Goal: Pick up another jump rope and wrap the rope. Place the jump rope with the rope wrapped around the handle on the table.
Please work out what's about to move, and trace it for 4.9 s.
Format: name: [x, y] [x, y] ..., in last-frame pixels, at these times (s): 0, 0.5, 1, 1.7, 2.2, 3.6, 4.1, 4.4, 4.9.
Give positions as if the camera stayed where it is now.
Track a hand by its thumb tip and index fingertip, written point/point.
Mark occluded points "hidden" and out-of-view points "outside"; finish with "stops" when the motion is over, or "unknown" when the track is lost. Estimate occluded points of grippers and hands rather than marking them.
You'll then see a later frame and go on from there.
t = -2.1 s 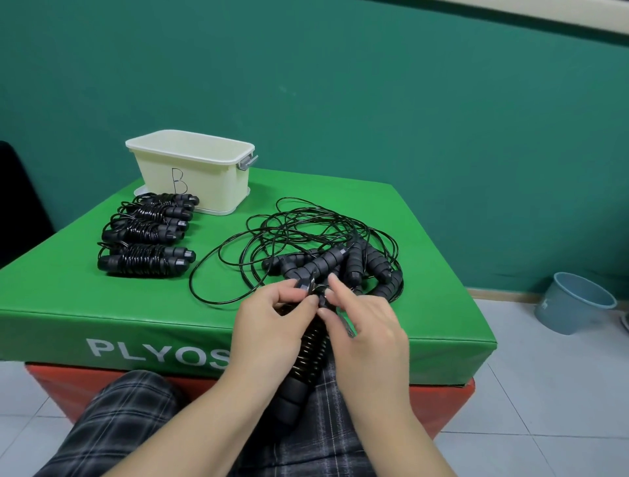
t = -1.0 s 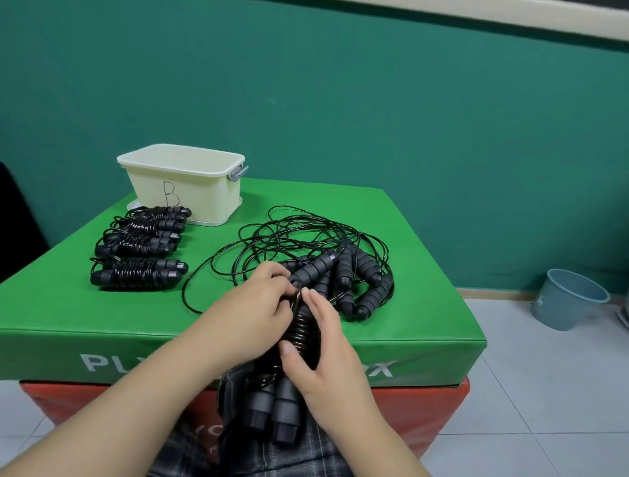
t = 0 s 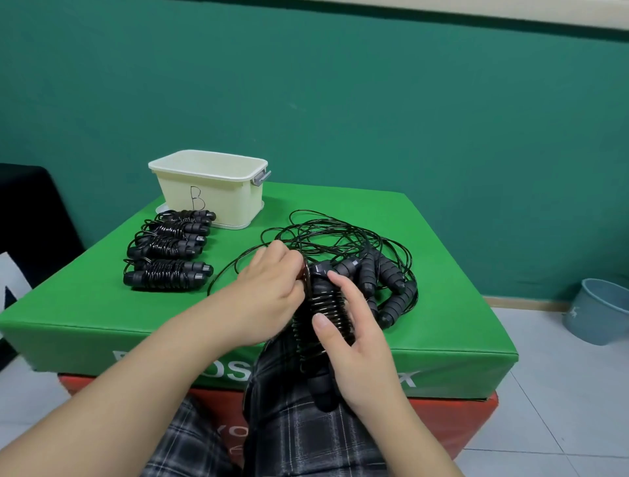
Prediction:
black jump rope with foam handles: [320, 325] [318, 316] [316, 319] [299, 299] [278, 307] [125, 300] [129, 297] stops
black jump rope with foam handles: [358, 268] [358, 268] [358, 268] [358, 268] [358, 268] [358, 268] [342, 276] [353, 269] [340, 252]
left hand: [302, 274]/[294, 280] [295, 275]/[292, 287] [306, 286]/[290, 300] [306, 295]/[279, 321] [293, 286]/[259, 328] [212, 311]/[196, 297] [303, 302]/[315, 289] [332, 297]/[334, 274] [331, 253]/[317, 252]
right hand: [313, 317]/[320, 276] [312, 311]/[307, 284] [303, 314]/[309, 279] [283, 319]/[316, 302] [261, 327]/[301, 300] [296, 292]/[304, 280] [354, 273]/[369, 262] [363, 278]/[364, 280] [344, 279]/[339, 265]

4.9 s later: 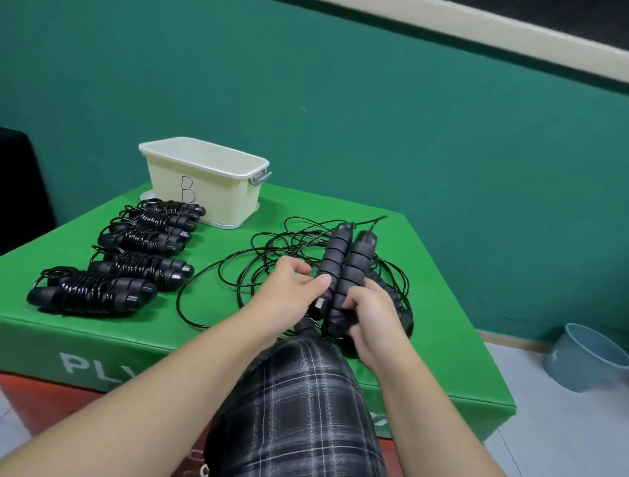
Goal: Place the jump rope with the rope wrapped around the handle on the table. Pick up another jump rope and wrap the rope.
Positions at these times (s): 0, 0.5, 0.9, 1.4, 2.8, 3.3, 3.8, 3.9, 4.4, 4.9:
black jump rope with foam handles: [343, 275] [279, 272] [278, 275] [264, 284] [336, 269] [365, 286] [376, 292] [376, 292] [368, 289] [366, 287]
left hand: [330, 273]/[314, 269] [276, 322]/[274, 276] [260, 325]/[281, 270] [257, 245]/[263, 234] [196, 138]/[196, 119] [258, 262]/[240, 282] [324, 324]/[312, 332] [320, 327]/[309, 331] [306, 321]/[300, 326] [316, 291]/[314, 295]
right hand: [341, 305]/[337, 288] [249, 290]/[286, 264] [241, 315]/[283, 280] [252, 332]/[278, 291] [293, 302]/[326, 288] [323, 310]/[366, 294] [331, 318]/[369, 302] [330, 318]/[367, 300] [327, 315]/[359, 298] [324, 314]/[361, 297]

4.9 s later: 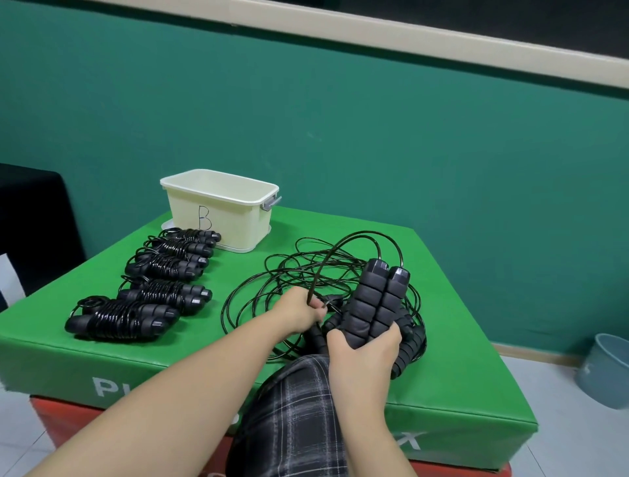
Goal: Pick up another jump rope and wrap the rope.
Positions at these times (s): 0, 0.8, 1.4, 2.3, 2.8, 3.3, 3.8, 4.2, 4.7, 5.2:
black jump rope with foam handles: [374, 305] [344, 297] [306, 302] [324, 294] [313, 281] [305, 281] [272, 299] [248, 321] [260, 314] [263, 305]
left hand: [327, 310]/[325, 314] [301, 254]/[277, 205] [317, 236]/[309, 251] [265, 235]/[244, 266] [275, 336]/[299, 301] [234, 303]/[245, 287] [253, 234]/[209, 228] [274, 222]/[245, 272] [245, 307]/[220, 345] [263, 368]/[263, 394]
right hand: [335, 332]/[370, 314] [312, 332]/[341, 309] [284, 339]/[326, 301] [306, 335]/[324, 318] [282, 294]/[290, 298] [280, 305]/[295, 289] [276, 324]/[280, 296] [269, 369]/[281, 328] [277, 337]/[300, 311] [286, 329]/[305, 312]

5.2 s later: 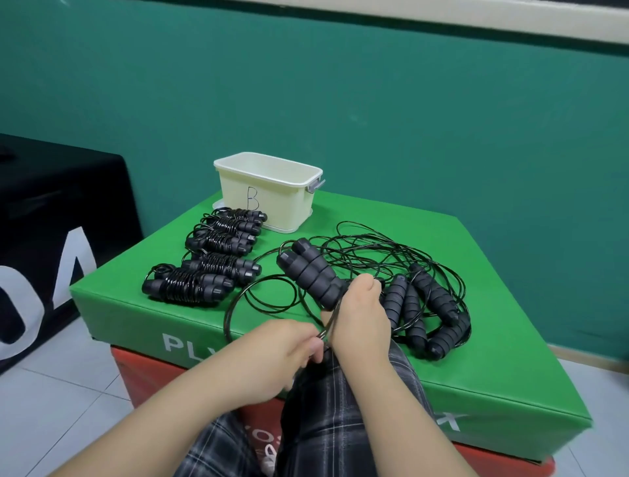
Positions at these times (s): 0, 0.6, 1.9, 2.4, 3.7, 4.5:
black jump rope with foam handles: [317, 277] [330, 270] [313, 261] [312, 262] [297, 267] [306, 265]
left hand: [320, 333]/[320, 356] [323, 296]/[313, 297] [303, 283]/[310, 268] [299, 270]/[285, 280] [295, 278]/[302, 307] [286, 279]/[291, 274]
right hand: [335, 302]/[355, 288] [311, 304]/[316, 292] [319, 281]/[319, 301] [333, 278]/[314, 288] [285, 312]/[324, 265] [315, 287]/[323, 270]

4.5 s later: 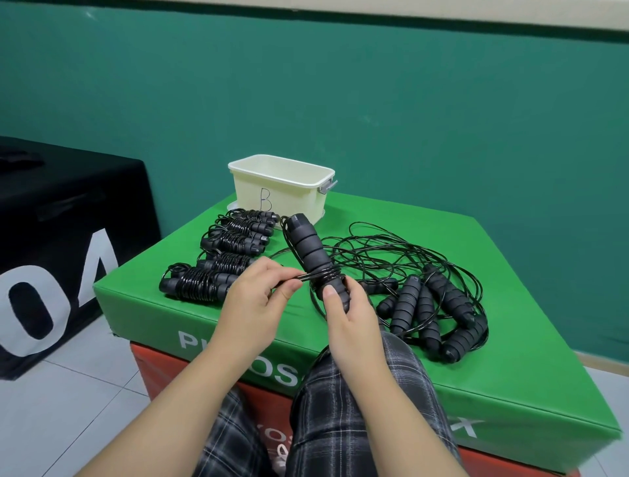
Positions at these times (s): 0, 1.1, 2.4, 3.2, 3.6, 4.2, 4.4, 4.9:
black jump rope with foam handles: [316, 265] [305, 274] [311, 276] [308, 287] [319, 274] [312, 286] [310, 296] [311, 284]
left hand: [296, 278]/[302, 273] [308, 281]/[279, 319] [305, 285]/[297, 312] [288, 303]/[300, 327] [287, 297]/[290, 311] [291, 297]/[278, 330] [292, 301]/[295, 329] [300, 294]/[303, 309]
right hand: [325, 286]/[334, 270] [319, 293]/[323, 272] [327, 286]/[323, 291] [295, 308]/[333, 267] [322, 287]/[331, 278] [324, 283]/[328, 272] [325, 290]/[320, 283] [296, 308]/[329, 268]

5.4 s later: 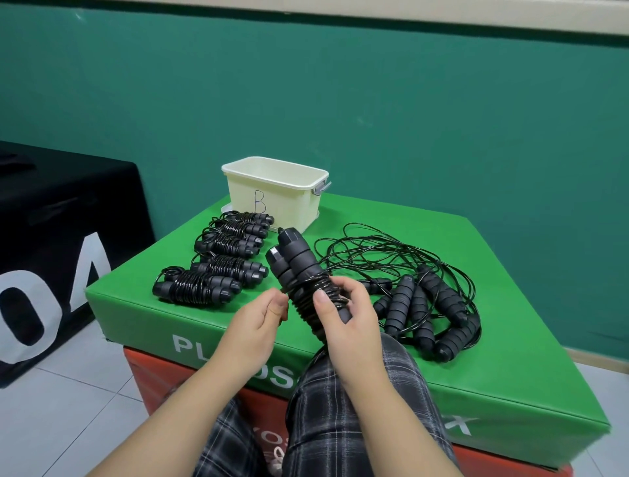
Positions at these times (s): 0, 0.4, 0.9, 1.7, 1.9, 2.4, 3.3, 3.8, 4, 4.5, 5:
black jump rope with foam handles: [310, 281] [307, 283] [299, 291] [312, 283] [311, 288] [303, 295] [316, 285] [311, 287] [308, 288] [301, 292] [307, 286]
left hand: [285, 292]/[283, 318] [295, 288]/[280, 321] [290, 294]/[281, 324] [295, 289]/[284, 309] [295, 291]/[289, 304] [297, 296]/[279, 329] [294, 290]/[304, 281] [283, 293]/[290, 301] [289, 295]/[287, 313] [284, 289]/[269, 331] [296, 291]/[297, 321]
right hand: [313, 294]/[325, 281] [326, 289]/[331, 269] [274, 318]/[317, 261] [303, 295]/[319, 281] [308, 295]/[313, 278] [327, 287]/[319, 280] [296, 299]/[320, 273] [293, 302]/[318, 274] [295, 302]/[315, 282] [308, 289]/[313, 272] [285, 309]/[325, 262]

